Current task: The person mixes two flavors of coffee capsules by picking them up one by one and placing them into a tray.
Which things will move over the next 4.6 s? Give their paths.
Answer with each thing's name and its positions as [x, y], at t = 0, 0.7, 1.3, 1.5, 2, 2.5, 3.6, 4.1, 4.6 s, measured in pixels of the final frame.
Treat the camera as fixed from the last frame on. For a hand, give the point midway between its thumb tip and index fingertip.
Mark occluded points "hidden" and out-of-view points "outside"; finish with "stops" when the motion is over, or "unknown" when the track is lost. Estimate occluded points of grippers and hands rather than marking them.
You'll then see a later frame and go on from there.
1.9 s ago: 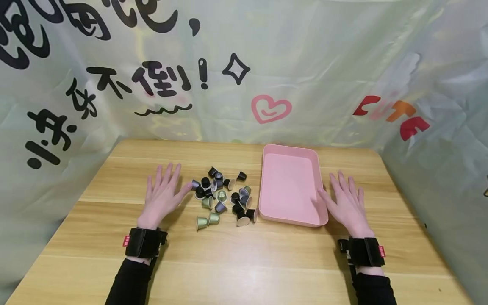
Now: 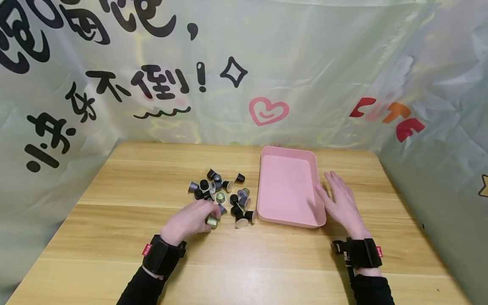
green coffee capsule: [212, 222] [218, 211] [247, 193] [255, 191] [267, 199] stops
left hand: [217, 227] [226, 215] [257, 196] [265, 193] [270, 190] [217, 178] [206, 180] stops
right hand: [327, 180] [327, 179] [329, 182] [328, 182] [327, 181] [306, 186] [246, 218] [240, 223] [238, 226]

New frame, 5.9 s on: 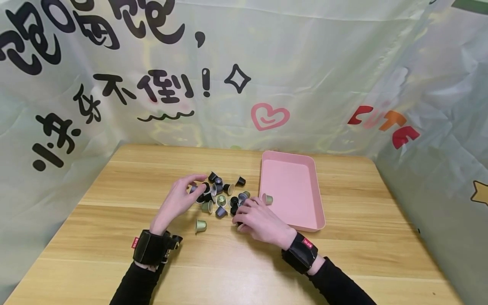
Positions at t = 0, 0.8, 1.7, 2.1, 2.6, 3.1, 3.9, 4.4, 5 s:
black coffee capsule: [241, 225] [252, 209] [275, 163] [274, 160] [272, 168] [270, 174] stops
left hand: [209, 183] [209, 183] [209, 183] [209, 183] [209, 183] [209, 183] [209, 185] [212, 200] [212, 218]
right hand: [240, 228] [254, 211] [274, 168] [272, 161] unknown

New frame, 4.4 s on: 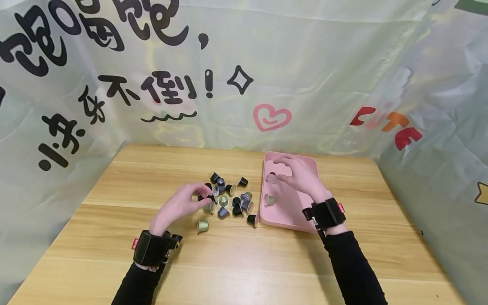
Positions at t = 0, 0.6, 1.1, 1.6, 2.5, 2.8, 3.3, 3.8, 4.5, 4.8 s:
green coffee capsule: [203, 226] [203, 226] [203, 226] [204, 225] [204, 226] [203, 227] [204, 220] [212, 210] [234, 199] [246, 190]
left hand: [214, 200] [214, 219] [211, 228] [211, 233] [208, 235] [208, 234] [210, 231] [222, 220] [246, 204] [258, 191]
right hand: [280, 171] [292, 184] [296, 185] stops

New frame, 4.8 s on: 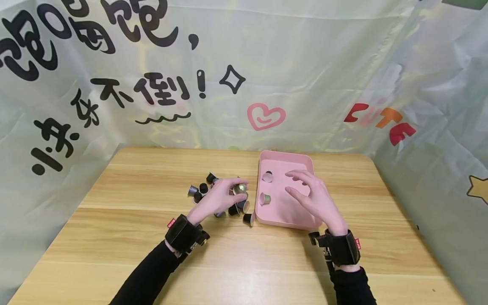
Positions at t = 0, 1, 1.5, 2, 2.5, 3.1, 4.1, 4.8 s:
green coffee capsule: [240, 189] [264, 162] stops
left hand: [252, 190] [259, 181] [225, 184] [215, 182] stops
right hand: [292, 183] [291, 183] [287, 185] [277, 190] [270, 197] [256, 213] [253, 223] [252, 227]

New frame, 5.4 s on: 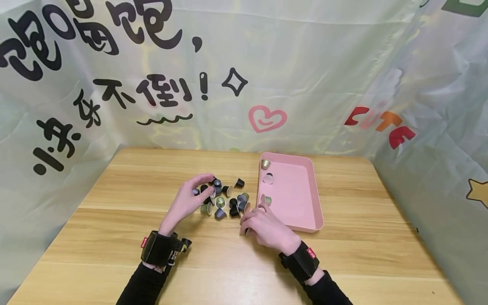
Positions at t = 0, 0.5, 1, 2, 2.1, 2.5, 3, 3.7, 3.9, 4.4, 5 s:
black coffee capsule: [249, 231] [249, 230] [252, 212] [289, 180] [291, 179] [292, 183] [291, 197] [286, 210] stops
right hand: [250, 234] [248, 234] [253, 219] [289, 178] [292, 177] [294, 182] [290, 199] [286, 209] [286, 205] [286, 184] [287, 182]

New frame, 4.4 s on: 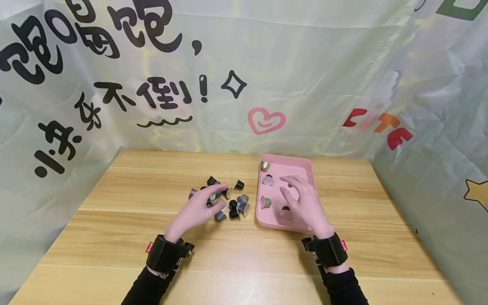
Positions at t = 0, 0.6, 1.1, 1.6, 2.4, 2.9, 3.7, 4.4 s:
blue-gray coffee capsule: [243, 208] [243, 208] [243, 208] [244, 210] [243, 215] [242, 221] [240, 220] [237, 227]
left hand: [231, 196] [243, 215] [247, 221] [248, 226] [246, 229] [242, 232] stops

